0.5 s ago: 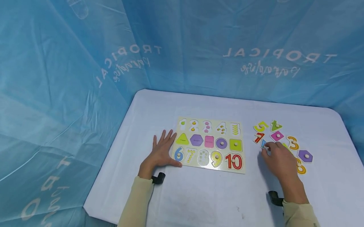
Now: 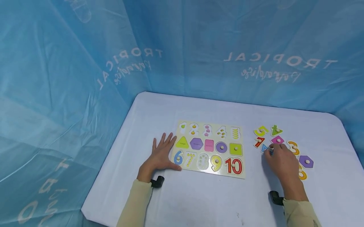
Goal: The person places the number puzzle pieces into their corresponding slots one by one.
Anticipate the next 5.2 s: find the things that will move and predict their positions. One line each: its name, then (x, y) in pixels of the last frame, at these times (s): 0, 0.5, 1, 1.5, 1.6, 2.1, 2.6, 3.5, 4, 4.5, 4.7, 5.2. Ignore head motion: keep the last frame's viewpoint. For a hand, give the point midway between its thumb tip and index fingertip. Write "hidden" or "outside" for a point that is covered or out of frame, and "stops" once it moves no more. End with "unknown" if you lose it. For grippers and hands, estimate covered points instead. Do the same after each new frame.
blue number 2 puzzle piece: (266, 148) (265, 149) (256, 144) (241, 138) (237, 137) (224, 134) (213, 132) (194, 131) stops
right hand: (269, 151) (269, 150) (260, 143) (245, 139) (240, 138) (226, 132) (216, 130) (198, 127) (194, 129) (199, 129) (207, 129) (235, 131)

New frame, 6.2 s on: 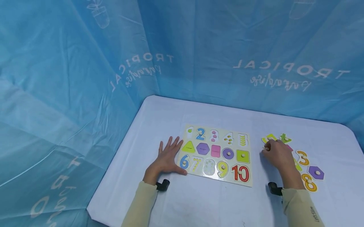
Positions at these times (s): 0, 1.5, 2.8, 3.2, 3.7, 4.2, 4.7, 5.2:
red number 1 puzzle piece: (266, 149) (206, 136) (190, 132) stops
right hand: (265, 150) (208, 136) (189, 132) (189, 132) (192, 132) (206, 129) (226, 127) (246, 130)

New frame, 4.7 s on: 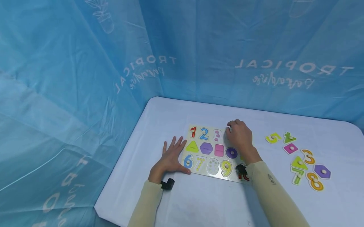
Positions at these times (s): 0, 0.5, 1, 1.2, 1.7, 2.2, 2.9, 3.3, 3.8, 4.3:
yellow-green number 5 puzzle piece: (273, 138) (273, 138) (271, 136) (270, 136) (270, 138) (265, 135) (249, 137) (245, 138) stops
right hand: (230, 127) (249, 129) (270, 133) (274, 136) (273, 138) (267, 137) (250, 138) (245, 140) stops

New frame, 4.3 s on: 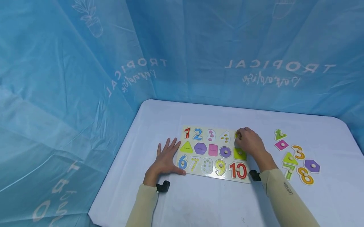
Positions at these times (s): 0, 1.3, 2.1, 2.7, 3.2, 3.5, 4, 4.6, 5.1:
pink rectangle puzzle piece: (281, 145) hidden (277, 143) (254, 138) (229, 141) (217, 147) (212, 151) stops
right hand: (239, 137) (280, 143) (278, 145) (255, 139) (230, 141) (218, 145) (212, 150) stops

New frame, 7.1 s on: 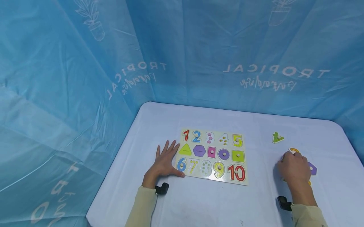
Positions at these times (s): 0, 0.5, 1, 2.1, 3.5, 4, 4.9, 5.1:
lime green triangle puzzle piece: hidden (281, 158) (263, 152) (226, 148) (190, 149) (185, 150) stops
right hand: (285, 162) (286, 161) (267, 155) (228, 150) (192, 148) (186, 150) (191, 150) (198, 149)

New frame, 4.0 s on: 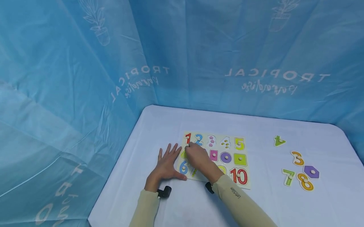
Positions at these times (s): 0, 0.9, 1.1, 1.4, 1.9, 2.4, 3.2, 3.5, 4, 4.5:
green number 7 puzzle piece: (289, 177) (289, 177) (289, 177) (289, 177) (289, 177) (288, 174) (287, 171) (287, 171) (275, 164) (259, 161)
right hand: (187, 153) (193, 152) (199, 152) (214, 152) (243, 154) (261, 158) (289, 175) (290, 177) (276, 170) (259, 167)

